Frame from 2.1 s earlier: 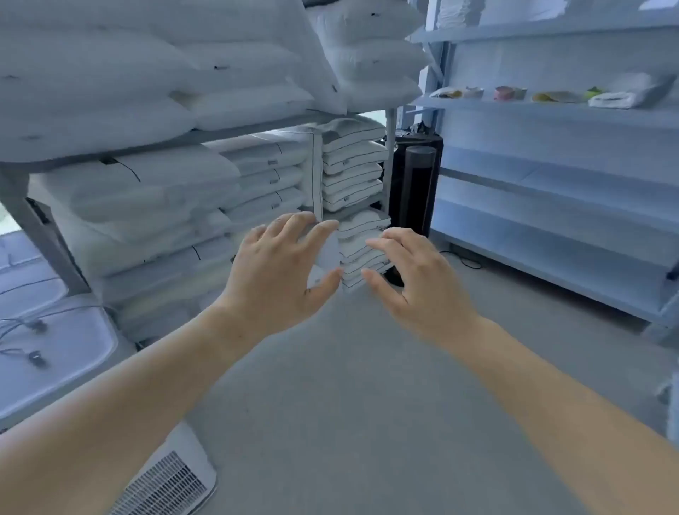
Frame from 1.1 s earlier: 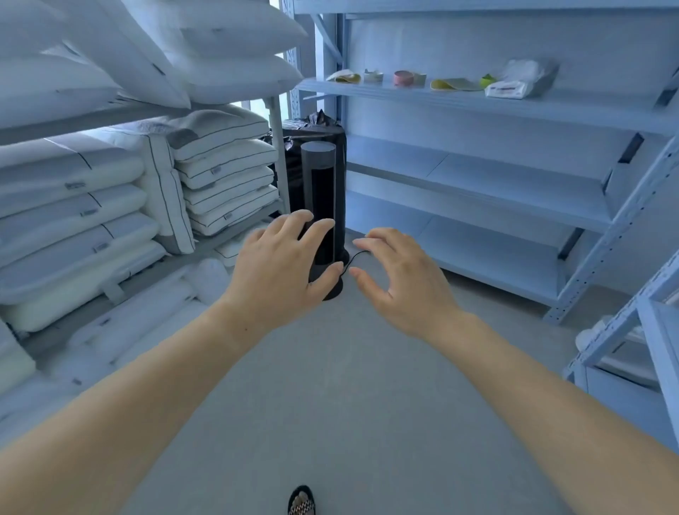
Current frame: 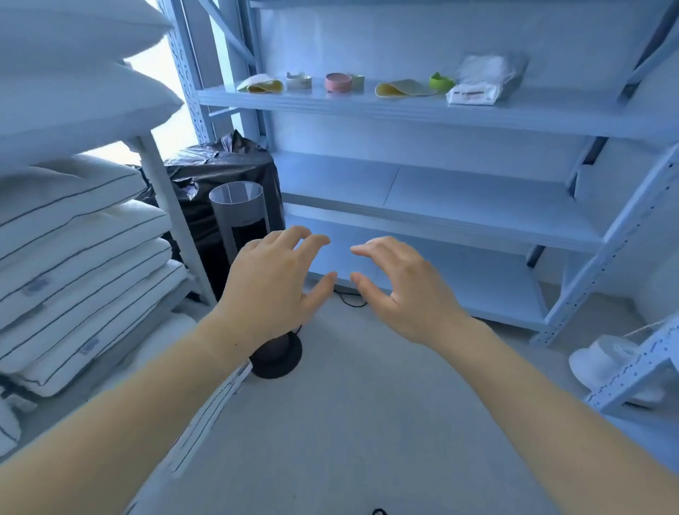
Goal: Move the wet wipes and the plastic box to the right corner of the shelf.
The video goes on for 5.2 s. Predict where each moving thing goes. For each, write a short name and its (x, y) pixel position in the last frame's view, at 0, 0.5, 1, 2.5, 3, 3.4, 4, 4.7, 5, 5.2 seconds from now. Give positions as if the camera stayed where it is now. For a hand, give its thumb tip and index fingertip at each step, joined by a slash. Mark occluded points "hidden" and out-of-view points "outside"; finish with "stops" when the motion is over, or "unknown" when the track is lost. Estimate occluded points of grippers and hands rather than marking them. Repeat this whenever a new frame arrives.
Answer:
white wet wipes pack: (473, 95) (473, 95) (473, 95) (473, 95) (473, 95) (475, 95) (453, 94) (455, 98) (446, 97) (446, 97)
left hand: (336, 272)/(323, 245) (393, 174)/(381, 165) (399, 137)/(393, 134) (479, 93)/(474, 93) (481, 86)/(481, 79) (478, 89)/(488, 74) (456, 83)/(463, 74) (463, 83)/(468, 79) (483, 75)/(488, 66) (496, 67)/(502, 53)
right hand: (355, 273)/(352, 252) (400, 176)/(396, 168) (403, 142)/(402, 139) (482, 93)/(481, 92) (485, 82)/(484, 82) (486, 91)/(488, 83) (460, 91)/(461, 81) (473, 86)/(475, 78) (490, 76)/(490, 68) (504, 68)/(504, 62)

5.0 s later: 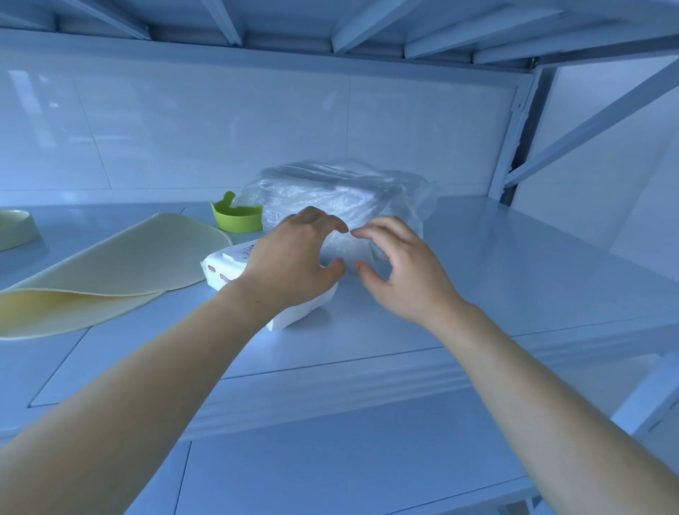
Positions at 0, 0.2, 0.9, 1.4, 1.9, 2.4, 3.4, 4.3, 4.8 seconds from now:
plastic box in clear bag: (339, 202) (339, 202) (360, 212) (379, 217) (466, 217) (505, 213) (527, 210) (504, 198) (494, 189)
left hand: (340, 257)/(345, 226) (367, 230)/(370, 192) (393, 244)/(389, 199) (416, 247)/(404, 208) (472, 243)/(482, 199) (506, 238)/(516, 190) (571, 232)/(594, 193) (527, 222)/(547, 183) (511, 219)/(522, 183)
right hand: (360, 260)/(354, 235) (391, 236)/(384, 217) (399, 224)/(391, 197) (408, 228)/(411, 206) (483, 228)/(491, 205) (560, 228)/(551, 212) (590, 232)/(594, 195) (552, 223)/(556, 186) (545, 217)/(545, 176)

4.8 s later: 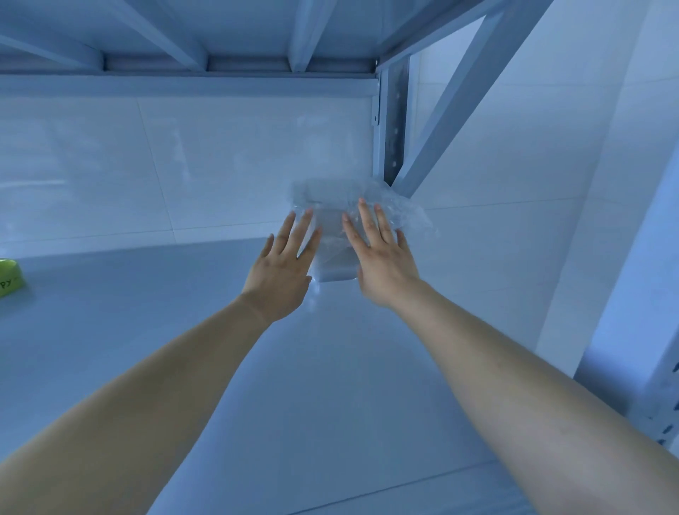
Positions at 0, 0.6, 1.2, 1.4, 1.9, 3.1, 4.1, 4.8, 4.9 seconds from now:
white wet wipes pack: outside outside outside outside outside outside (235, 284) (272, 263) (278, 260)
left hand: (312, 273)/(315, 223) (312, 273)/(320, 221) (267, 306)/(265, 253) (218, 337)/(216, 277) outside/(2, 316) outside (202, 320)/(182, 295) (244, 281)/(233, 242) (245, 277)/(236, 240)
right hand: (369, 267)/(348, 212) (366, 272)/(352, 214) (315, 299)/(313, 252) (267, 320)/(265, 277) (38, 364)/(53, 326) outside (188, 315)/(188, 273) (259, 264)/(252, 245) (269, 270)/(257, 250)

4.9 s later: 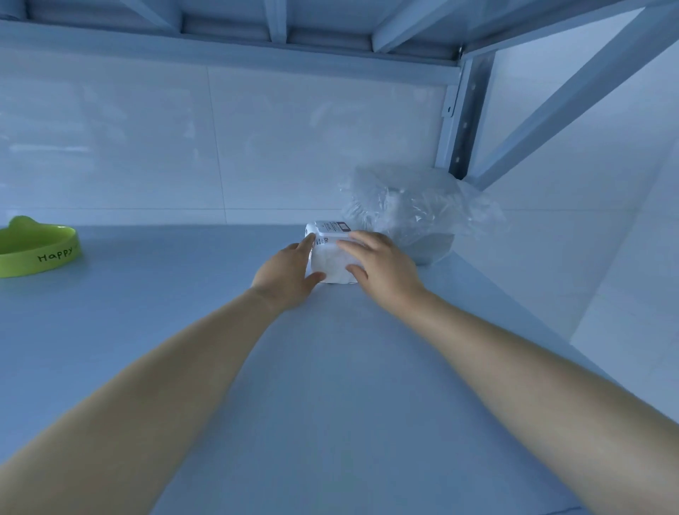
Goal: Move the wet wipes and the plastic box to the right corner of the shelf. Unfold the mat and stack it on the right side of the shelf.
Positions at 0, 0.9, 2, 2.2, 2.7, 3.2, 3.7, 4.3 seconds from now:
white wet wipes pack: (333, 253) (332, 223) (325, 218) stops
left hand: (322, 270)/(312, 230) (311, 256)/(318, 220) (33, 315)/(42, 289) outside outside outside outside outside
right hand: (352, 266)/(339, 244) (340, 253)/(326, 234) (53, 310)/(58, 280) outside outside outside outside outside

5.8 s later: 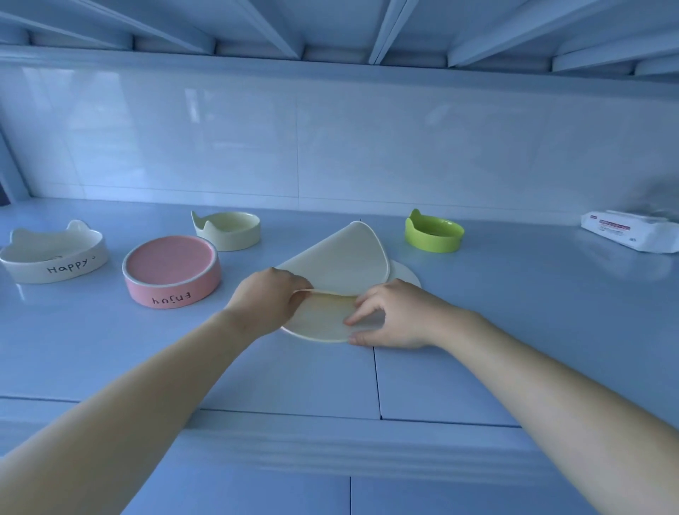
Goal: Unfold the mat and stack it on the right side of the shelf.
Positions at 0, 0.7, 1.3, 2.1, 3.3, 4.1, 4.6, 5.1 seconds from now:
cream silicone mat: (339, 285) (416, 300) (416, 309) (373, 284) stops
folded cream silicone mat: (19, 286) (19, 286) (19, 286) (19, 286) outside outside outside outside
left hand: (305, 287)/(315, 287) (377, 277)/(383, 267) (335, 325)/(357, 295) (231, 296)/(218, 250) outside outside outside outside
right hand: (350, 337)/(343, 322) (488, 302)/(462, 311) (500, 322)/(449, 309) (264, 293)/(255, 282) outside outside outside outside

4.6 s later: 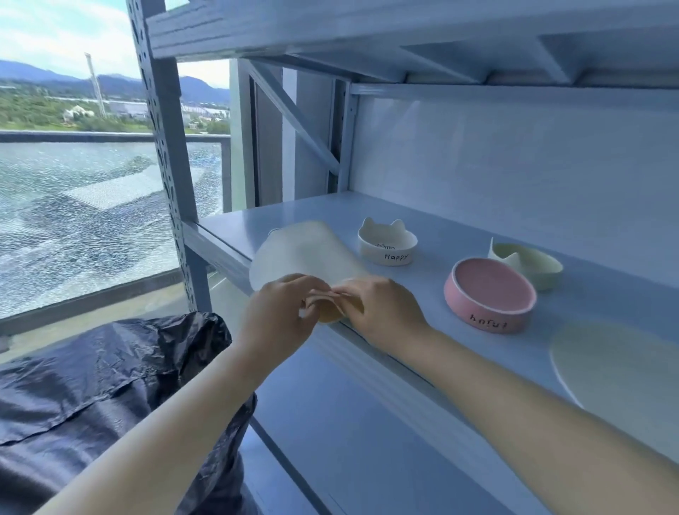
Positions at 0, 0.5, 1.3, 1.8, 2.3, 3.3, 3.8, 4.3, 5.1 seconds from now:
folded cream silicone mat: (308, 265) (308, 273) (337, 268) (445, 339) outside hidden hidden hidden hidden
left hand: (315, 301)/(330, 292) (326, 328)/(322, 304) (339, 291)/(348, 276) (459, 369)/(470, 341) outside unknown
right hand: (334, 294)/(327, 296) (336, 316)/(334, 314) (395, 293)/(385, 284) (560, 374)/(540, 360) outside unknown

